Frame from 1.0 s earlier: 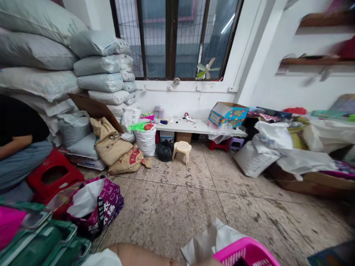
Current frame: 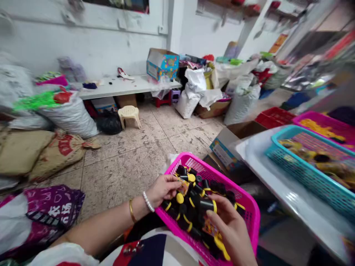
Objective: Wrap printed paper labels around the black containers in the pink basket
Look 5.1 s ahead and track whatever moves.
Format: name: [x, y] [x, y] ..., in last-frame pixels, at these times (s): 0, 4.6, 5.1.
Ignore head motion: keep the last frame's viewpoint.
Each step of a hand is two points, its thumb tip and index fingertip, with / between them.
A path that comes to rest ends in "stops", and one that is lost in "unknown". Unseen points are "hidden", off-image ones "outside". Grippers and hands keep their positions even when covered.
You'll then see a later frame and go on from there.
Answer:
left hand: [184, 184]/[182, 186] [105, 159]/[101, 153] [111, 156]/[114, 159]

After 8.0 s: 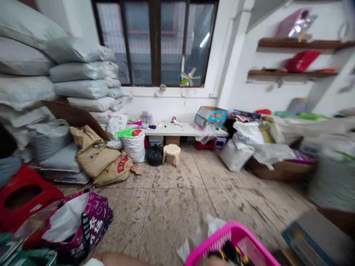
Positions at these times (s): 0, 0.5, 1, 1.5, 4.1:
printed yellow-orange label: hidden outside outside outside [288, 263]

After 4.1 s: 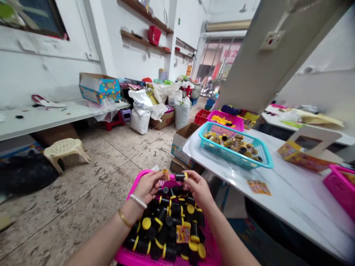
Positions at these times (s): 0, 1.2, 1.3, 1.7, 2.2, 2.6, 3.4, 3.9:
black container with yellow lid: [181, 177] [180, 186] [177, 188] [175, 188] [173, 191] [169, 201] [168, 197] [169, 206]
printed yellow-orange label: [165, 175] [173, 184] [173, 187] [172, 187] [171, 190] [168, 200] [167, 195] [168, 205]
left hand: [168, 172]/[168, 174] [179, 185]/[178, 180] [180, 190]/[179, 184] [179, 190]/[180, 184] [171, 190]/[171, 187] [168, 191]/[167, 198] [171, 197]/[171, 194] [167, 197]/[167, 202]
right hand: [182, 180]/[181, 175] [184, 190]/[184, 181] [184, 192]/[181, 183] [179, 195]/[179, 185] [174, 196]/[174, 192] [173, 202]/[173, 198] [173, 200]/[173, 195] [174, 205]/[175, 204]

